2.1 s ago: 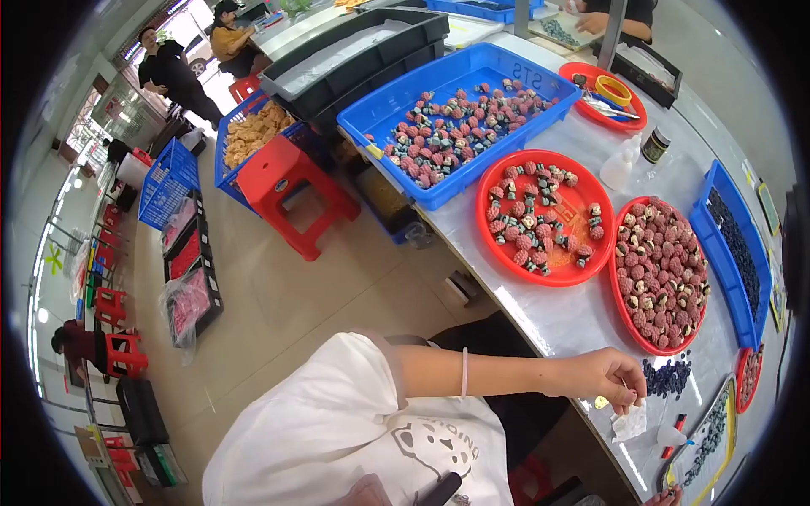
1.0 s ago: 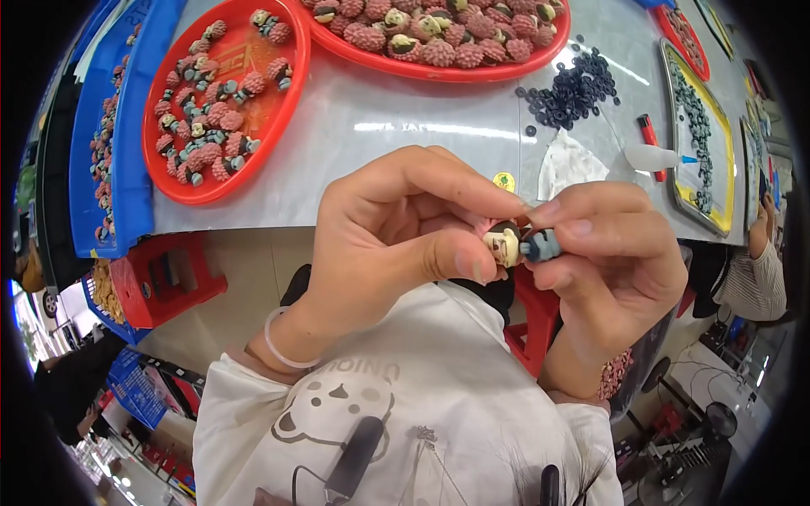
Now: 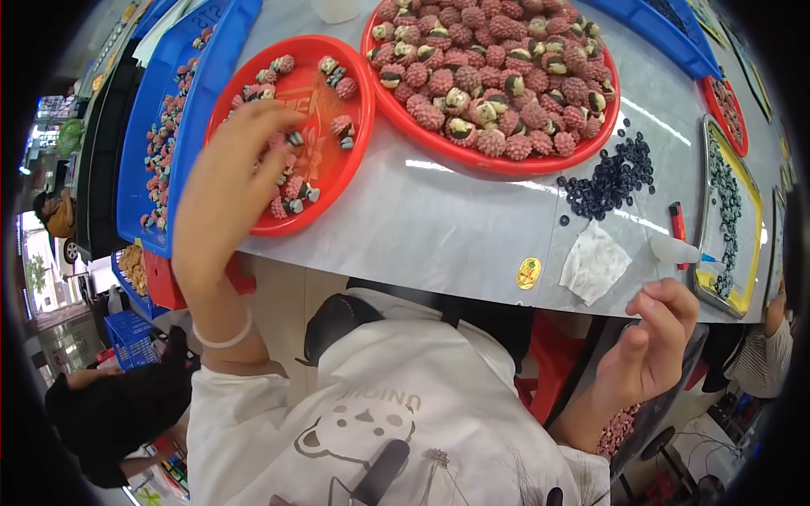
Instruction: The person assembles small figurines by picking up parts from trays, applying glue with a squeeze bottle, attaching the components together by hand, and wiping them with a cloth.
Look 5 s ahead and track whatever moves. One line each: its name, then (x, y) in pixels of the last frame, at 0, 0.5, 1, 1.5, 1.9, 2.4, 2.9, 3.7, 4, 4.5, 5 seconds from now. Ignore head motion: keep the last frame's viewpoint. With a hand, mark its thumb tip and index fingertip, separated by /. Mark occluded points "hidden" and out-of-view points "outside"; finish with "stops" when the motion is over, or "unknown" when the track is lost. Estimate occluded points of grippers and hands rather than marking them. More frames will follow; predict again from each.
glue squeeze bottle with blue nozzle: (675, 250) (675, 250) (675, 250) (639, 206) (662, 229) (683, 275) (665, 280) (681, 239) (668, 229) stops
figurine head with pink berry cap: hidden hidden (410, 53) (517, 221) (562, 280) (562, 266) (562, 263) (556, 261) (550, 264) (556, 266) (585, 304)
blue-gray figurine body: hidden hidden hidden hidden hidden hidden hidden hidden hidden (725, 276) (649, 323)
left hand: (281, 129)/(294, 101) (445, 66)/(455, 42) (413, 67)/(412, 46) (525, 238)/(524, 211) (566, 297)/(574, 269) (562, 267)/(577, 250) (560, 263)/(573, 245) (555, 264)/(557, 240) (552, 265)/(546, 245) (556, 269)/(552, 247) (594, 308)/(578, 268)
right hand: (639, 343)/(642, 300) (708, 323)/(710, 308) (691, 281)/(704, 265) (644, 235)/(663, 207) (674, 246)/(689, 222) (700, 294)/(687, 247) (686, 308)/(682, 255) (673, 253)/(706, 243) (719, 251)/(730, 237) (729, 283)/(734, 265) (657, 346)/(666, 317)

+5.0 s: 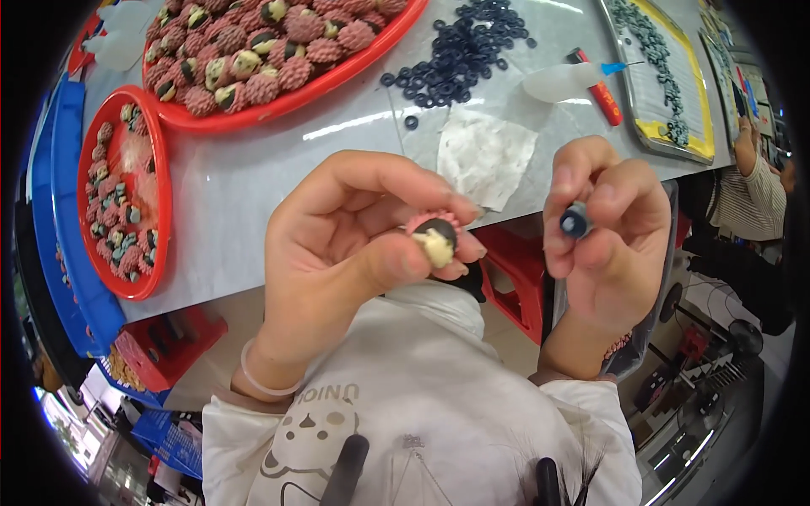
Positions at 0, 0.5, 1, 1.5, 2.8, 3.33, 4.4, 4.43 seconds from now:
glue squeeze bottle with blue nozzle: (561, 82) (561, 82) (561, 82) (561, 82) (584, 152) (566, 203) (552, 82) (552, 82)
figurine head with pink berry cap: (434, 238) (440, 273) (420, 246) hidden hidden hidden hidden hidden
blue-gray figurine body: (575, 221) (483, 274) (450, 246) hidden hidden hidden hidden hidden
left hand: (425, 249)/(420, 184) (425, 330)/(427, 226) (433, 279)/(408, 203) (129, 55)/outside (392, 197)/(407, 153) (386, 195)/(398, 154) (407, 192)/(403, 169) (405, 192)/(404, 168)
right hand: (602, 258)/(603, 202) (469, 301)/(518, 272) (463, 274)/(475, 252) (634, 172)/(632, 147) (649, 194)/(602, 106) (573, 321)/(610, 178) (647, 53)/(647, 42) (648, 54)/(647, 43)

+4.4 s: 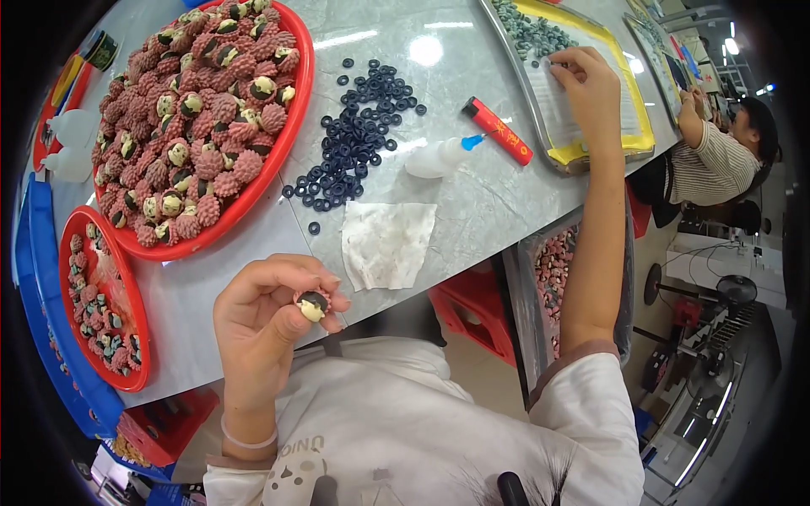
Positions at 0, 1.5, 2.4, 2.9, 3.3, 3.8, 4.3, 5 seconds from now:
glue squeeze bottle with blue nozzle: (437, 158) (437, 158) (437, 158) (437, 158) (437, 158) (437, 158) (430, 162) (431, 253)
figurine head with pink berry cap: (313, 304) (346, 339) hidden hidden hidden hidden hidden hidden
figurine head with pink berry cap: hidden hidden hidden hidden hidden (238, 254) (303, 281) (297, 294)
left hand: (304, 309)/(308, 279) (357, 379)/(334, 305) (145, 207)/(161, 154) (213, 133)/(205, 119) (192, 143)/(200, 128) (252, 270)/(242, 240) (294, 295)/(298, 256) (289, 307)/(303, 264)
right hand: (561, 70)/(559, 57) (375, 345)/(386, 336) (398, 275)/(386, 265) (403, 271)/(395, 260) (405, 247)/(389, 238) (586, 101)/(583, 87) (425, 183)/(428, 137) (493, 279)/(464, 185)

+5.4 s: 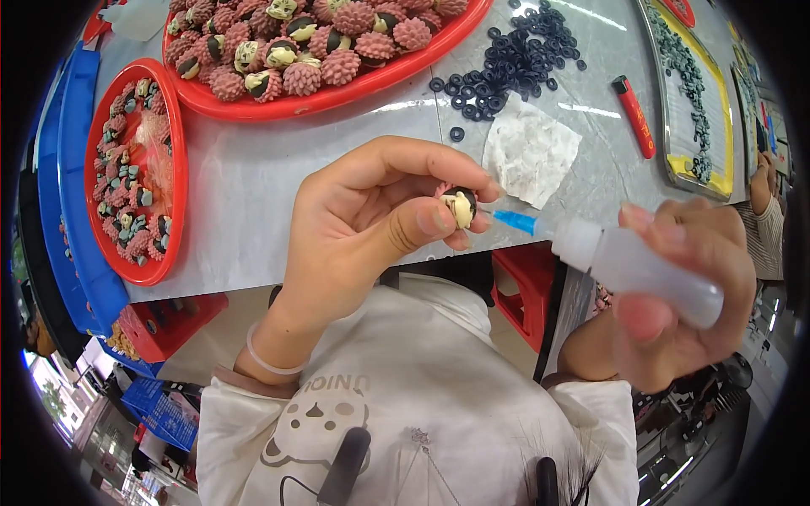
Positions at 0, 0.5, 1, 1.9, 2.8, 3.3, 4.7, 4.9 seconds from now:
glue squeeze bottle with blue nozzle: (633, 267) (678, 152) (597, 110) (597, 110) (597, 110) (597, 110) (621, 271) (636, 256)
figurine head with pink berry cap: (457, 206) (467, 202) (460, 208) (477, 262) (436, 258) hidden hidden hidden
blue-gray figurine body: hidden hidden hidden (562, 248) (456, 266) hidden hidden hidden
left hand: (455, 212)/(467, 172) (451, 203)/(467, 169) (452, 213)/(457, 179) (466, 280)/(479, 215) (449, 285)/(452, 206) (290, 8)/outside (431, 216)/(450, 167) (430, 206)/(450, 162)
right hand: (625, 340)/(668, 212) (679, 181)/(692, 147) (696, 78)/(696, 69) (578, 274)/(577, 214) (467, 319)/(498, 287) (684, 185)/(679, 164) (639, 337)/(671, 214) (674, 301)/(688, 195)

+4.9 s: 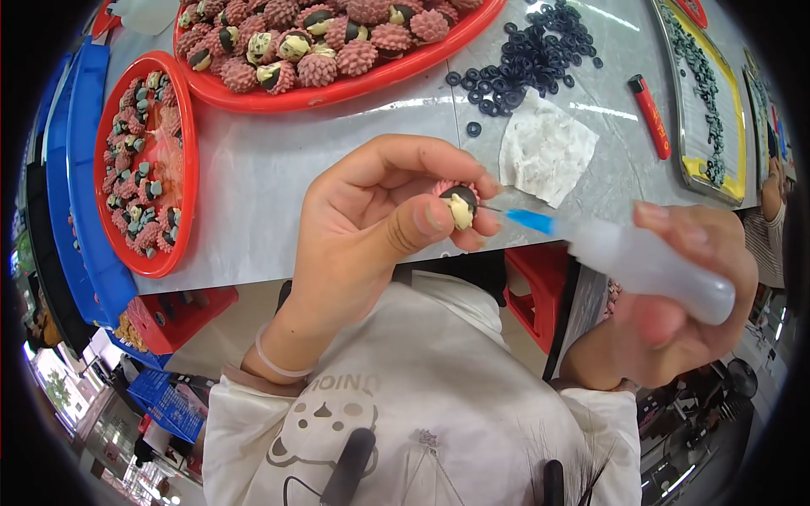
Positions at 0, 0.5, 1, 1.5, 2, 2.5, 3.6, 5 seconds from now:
glue squeeze bottle with blue nozzle: (651, 266) (616, 126) (619, 77) (619, 77) (619, 77) (619, 77) (670, 128) (642, 278)
figurine head with pink berry cap: (458, 205) (450, 216) (465, 219) (509, 239) (501, 271) (147, 162) hidden hidden
blue-gray figurine body: hidden hidden hidden (605, 235) (534, 276) (161, 173) hidden hidden
left hand: (442, 209)/(464, 163) (437, 220)/(446, 185) (454, 228)/(459, 190) (500, 255)/(513, 194) (499, 307)/(488, 216) (194, 160)/(183, 106) (457, 228)/(470, 193) (459, 216)/(470, 163)
right hand: (686, 314)/(704, 204) (614, 148)/(637, 107) (698, 78)/(697, 64) (625, 273)/(626, 205) (520, 301)/(566, 284) (654, 176)/(672, 142) (690, 143)/(675, 107) (638, 365)/(680, 233)

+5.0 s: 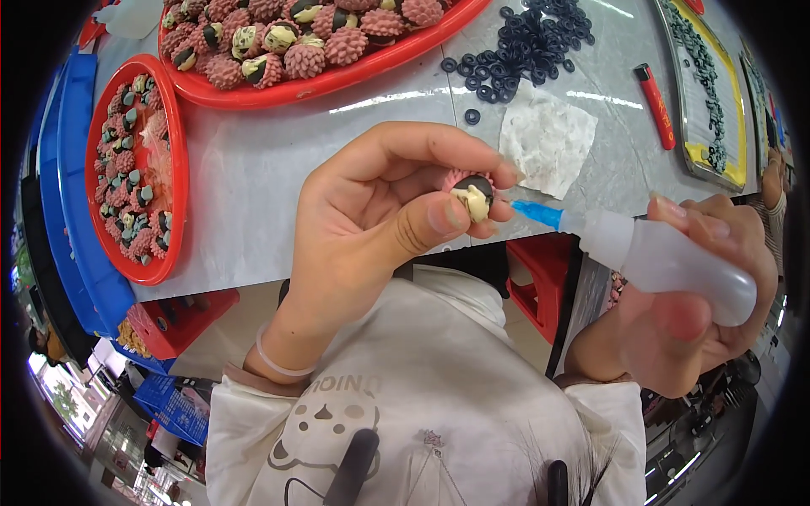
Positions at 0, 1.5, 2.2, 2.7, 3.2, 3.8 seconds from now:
glue squeeze bottle with blue nozzle: (666, 263) (652, 92) (652, 92) (652, 92) (657, 89) (711, 194)
figurine head with pink berry cap: (471, 196) (468, 194) (529, 258) (397, 218) hidden hidden
blue-gray figurine body: hidden (747, 156) (566, 263) (436, 223) hidden hidden
left hand: (469, 201)/(475, 146) (466, 202)/(464, 158) (539, 303)/(511, 194) (407, 244)/(405, 158) outside (442, 224)/(442, 141)
right hand: (658, 355)/(697, 216) (757, 165)/(742, 131) (549, 296)/(609, 265) (563, 284)/(586, 253) (646, 98)/(650, 62) (734, 245)/(713, 162)

